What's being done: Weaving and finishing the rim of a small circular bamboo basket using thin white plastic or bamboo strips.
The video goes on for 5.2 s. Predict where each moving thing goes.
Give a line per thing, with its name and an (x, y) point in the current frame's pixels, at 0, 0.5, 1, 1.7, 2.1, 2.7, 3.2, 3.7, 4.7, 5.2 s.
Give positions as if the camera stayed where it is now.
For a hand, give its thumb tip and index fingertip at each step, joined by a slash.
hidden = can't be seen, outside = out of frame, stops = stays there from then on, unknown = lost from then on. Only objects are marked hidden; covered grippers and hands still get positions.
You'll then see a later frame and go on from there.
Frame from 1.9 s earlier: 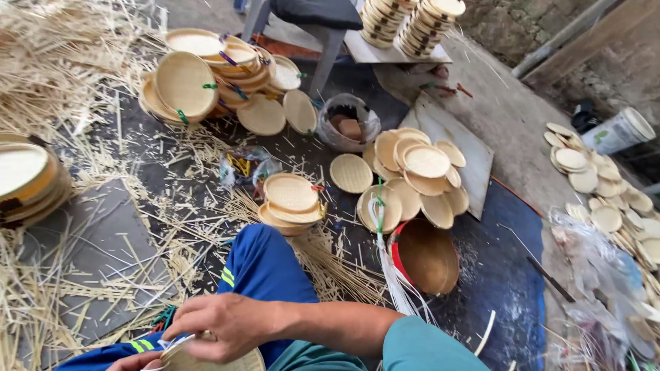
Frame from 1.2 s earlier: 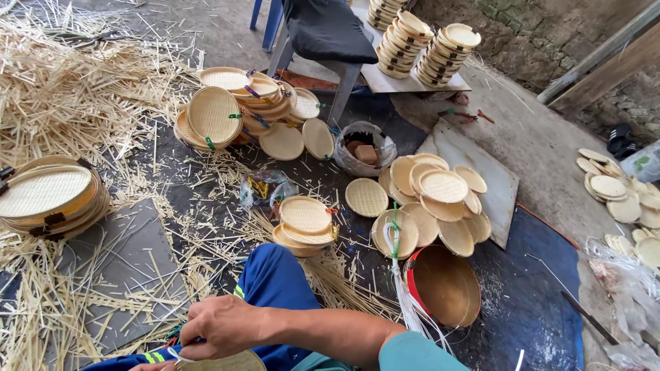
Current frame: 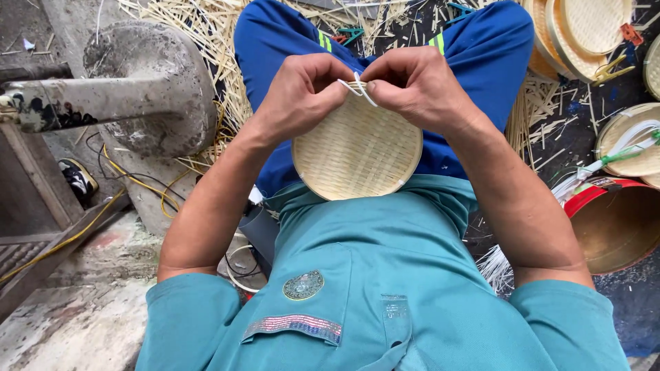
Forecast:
small round woven bamboo basket with white rim ties: (357, 142) (364, 139) (360, 140) (363, 143) (364, 142) (364, 138) (354, 141) (356, 144) (385, 158) (389, 117)
thin white binding strip: (358, 87) (373, 78) (370, 84) (366, 70) (369, 51) (368, 65) (361, 101) (366, 98) (412, 63) (446, 78)
left hand: (345, 86)/(353, 84) (349, 88)/(362, 74) (347, 89)/(361, 76) (350, 92)/(362, 81) (355, 91)/(353, 90) (348, 89)/(368, 71) (351, 95)/(365, 74) (361, 96)/(371, 75) (387, 177)/(381, 157) (402, 160)/(402, 136)
right hand: (369, 86)/(363, 81) (377, 78)/(373, 76) (381, 85)/(376, 70) (371, 86)/(379, 81) (363, 69)/(379, 70) (371, 51)/(377, 57) (351, 134)/(358, 116) (363, 124)/(375, 123) (411, 126)/(412, 131) (422, 143)/(427, 135)

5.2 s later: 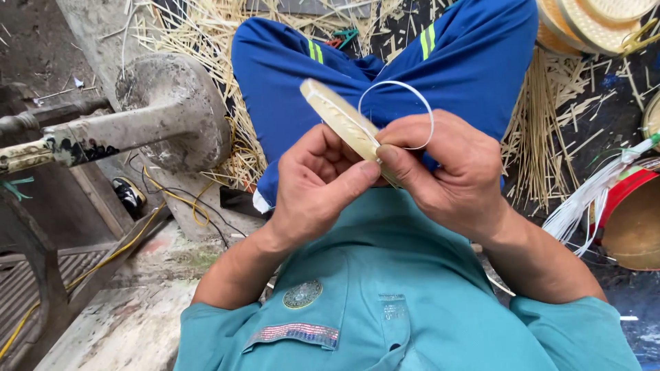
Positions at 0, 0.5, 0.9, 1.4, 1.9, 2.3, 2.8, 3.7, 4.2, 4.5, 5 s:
small round woven bamboo basket with white rim ties: (349, 129) (364, 114) (377, 110) (376, 114) (405, 102) (433, 75) (414, 98) (411, 134) (416, 143) (436, 158) (431, 137)
large metal scissors: hidden hidden hidden hidden hidden (466, 181) (475, 172) (509, 136) (513, 159) (533, 168) (528, 178)
thin white binding strip: (397, 83) (485, 134) (392, 149) (379, 159) (420, 128) (433, 10) (381, 31) (379, 59) (392, 58) (416, 68) (401, 42)
flat metal lacing needle: hidden hidden (409, 72) (442, 125) (475, 114) hidden hidden hidden hidden hidden hidden
left hand: (369, 169)/(368, 144) (353, 147)/(353, 126) (368, 147)/(366, 129) (358, 140)/(356, 127) (352, 129)/(352, 95) (358, 77)/(358, 53) (372, 90)/(373, 69) (385, 100)/(386, 87) (395, 118)/(401, 83) (419, 146)/(429, 70) (408, 121)/(407, 64)
right hand: (383, 152)/(386, 144) (615, 125)/(585, 127) (398, 161)/(407, 139) (395, 185)/(392, 170) (459, 138)/(470, 131) (483, 170)/(500, 164) (459, 172)/(470, 172) (487, 165)/(556, 127) (497, 188)/(549, 166) (518, 209)/(568, 163) (512, 217)/(557, 179)

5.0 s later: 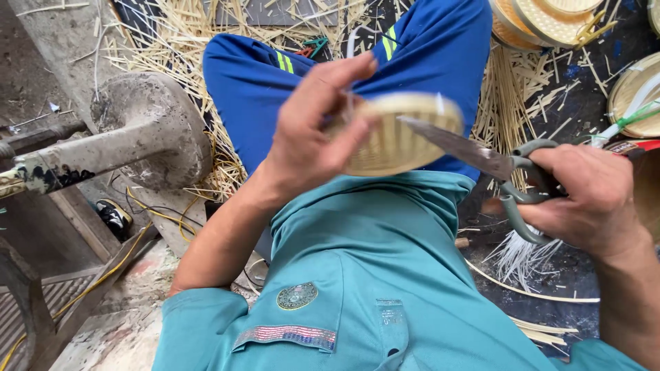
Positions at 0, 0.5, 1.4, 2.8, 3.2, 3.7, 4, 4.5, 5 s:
small round woven bamboo basket with white rim ties: (394, 134) (425, 85) (407, 89) (410, 69) (416, 92) hidden hidden hidden hidden
large metal scissors: (498, 166) (448, 176) (451, 214) (437, 202) (482, 194) stops
thin white binding strip: (352, 43) (333, 85) (364, 96) (360, 77) (367, 62) (391, 87) (399, 167) hidden hidden
bundle of white strips with green ties: (598, 139) (598, 139) (598, 139) (598, 139) (598, 139) (598, 139) (598, 139) (598, 139) (562, 155)
left hand: (370, 120)/(361, 64) (358, 123)/(356, 109) (398, 153)/(398, 140) (393, 139)/(395, 132) (395, 158)/(404, 148) (381, 136)/(402, 122) (366, 188)/(403, 190) (245, 96)/(261, 73) (303, 70)/(291, 34)
right hand: (491, 206)/(531, 163) (438, 204)/(466, 191) (475, 236)/(452, 248) (426, 214)/(449, 210) (451, 109)/(438, 109) outside (401, 160)/(414, 145) (448, 155)/(447, 152) (538, 167)/(551, 171)

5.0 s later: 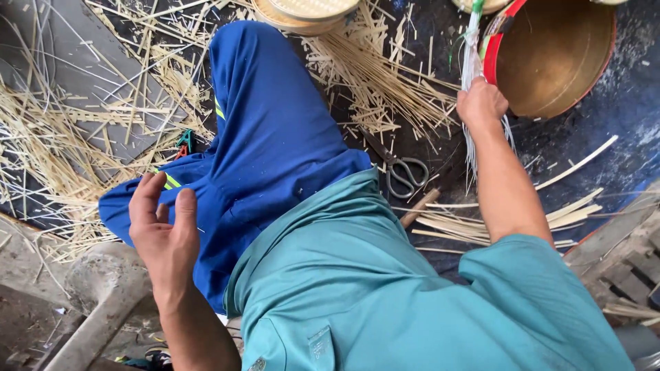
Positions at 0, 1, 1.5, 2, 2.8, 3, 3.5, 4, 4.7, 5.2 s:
long thin white binding strip: hidden hidden hidden (157, 164) (220, 150) (201, 148) (241, 176) (242, 192) (231, 210) (197, 266)
flat metal lacing needle: hidden hidden hidden hidden hidden hidden (281, 62) (263, 92) (244, 126) (227, 157)
bundle of white strips with green ties: (471, 67) (469, 76) (473, 54) (466, 49) stops
left hand: (186, 191)/(160, 174) (188, 186)/(170, 172) (187, 183)/(172, 168) (190, 198)/(164, 175) (139, 259)/(142, 260) (60, 315)/(59, 305) (231, 203)/(227, 200) (244, 199)/(242, 195) (231, 216)/(229, 215) (246, 195)/(234, 186)
right hand: (462, 89)/(477, 84) outside outside (223, 68)/(215, 78) outside/(322, 5) outside (267, 118)/(258, 121) (258, 192)/(246, 185) (261, 125)/(257, 131) (251, 169)/(248, 172)

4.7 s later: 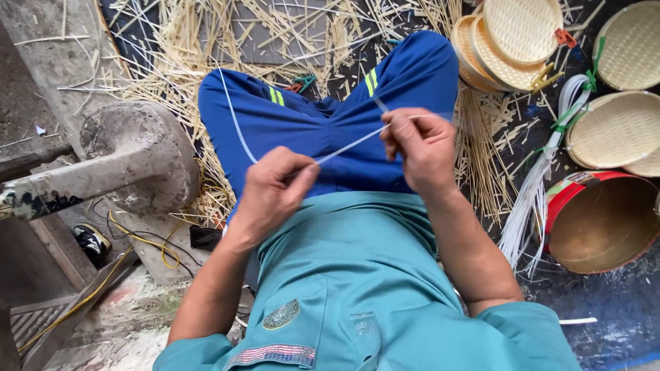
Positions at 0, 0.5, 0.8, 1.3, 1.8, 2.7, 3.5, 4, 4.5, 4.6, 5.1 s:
small round woven bamboo basket with clipped rim: (523, 26) (523, 26) (523, 26) (523, 26) (523, 26) (523, 26) (523, 26) (523, 26) (521, 8) (524, 2) (354, 132)
long thin white binding strip: (315, 163) (244, 187) (247, 178) (244, 172) (247, 171) (250, 166) (247, 165) (251, 153) (279, 129) (278, 94) (265, 67)
flat metal lacing needle: (383, 107) (349, 120) (346, 124) (393, 124) (386, 139) (384, 140) (383, 146) (376, 141) hidden hidden hidden
red-orange spring clip: (565, 38) (565, 38) (565, 38) (565, 38) (565, 38) hidden hidden hidden (568, 24) (570, 21) (316, 82)
left hand: (313, 168)/(311, 166) (342, 162)/(337, 147) (344, 163)/(340, 157) (340, 161)/(337, 161) (340, 163)/(337, 164) (339, 165)/(334, 167) (343, 167)/(342, 162) (344, 164)/(345, 161) (284, 134)/(281, 119) (282, 131)/(282, 120) (261, 84)/(301, 90)
right hand: (399, 119)/(387, 120) (362, 145)/(354, 145) (360, 149)/(353, 148) (376, 139)/(378, 138) (373, 142)/(375, 137) (371, 144)/(373, 139) (369, 150)/(369, 149) (363, 151)/(362, 149) (490, 20)/(494, 22) (494, 26)/(495, 29) (428, 141)/(410, 133)

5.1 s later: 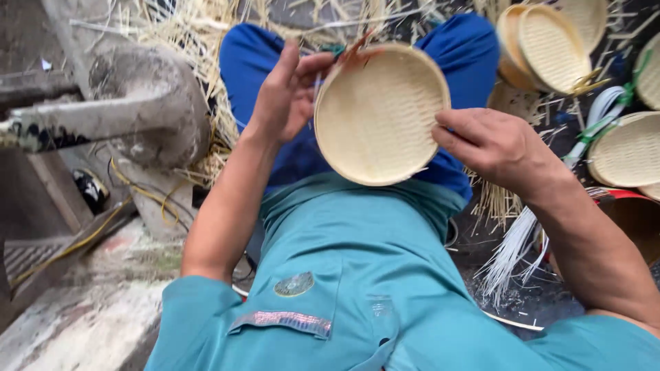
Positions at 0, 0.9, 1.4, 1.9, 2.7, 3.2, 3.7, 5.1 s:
small round woven bamboo basket with clipped rim: (382, 114) (366, 144) (363, 144) (359, 148) (354, 144) (364, 141) (360, 149) (373, 143)
long thin white binding strip: (299, 28) (341, 78) (282, 123) (286, 94) (293, 49) (293, 42) (290, 43) (304, 32)
flat metal lacing needle: hidden hidden hidden hidden (437, 91) hidden hidden (371, 102)
red-orange spring clip: (356, 52) (319, 129) (309, 128) (299, 134) (293, 132) (308, 129) (304, 140) (322, 134)
left hand: (292, 46)/(332, 60) (326, 82)/(334, 117) (346, 94)/(349, 90) (354, 93)/(355, 89) (354, 91)/(357, 86) (359, 89)/(368, 85) (361, 96)/(364, 95) (361, 91)/(354, 80)
right hand: (457, 136)/(440, 124) (410, 93)/(406, 93) (391, 89)/(390, 88) (386, 77)/(385, 80) (419, 65)/(418, 73) (392, 92)/(385, 89) (389, 24)/(389, 34) (364, 55)/(369, 65)

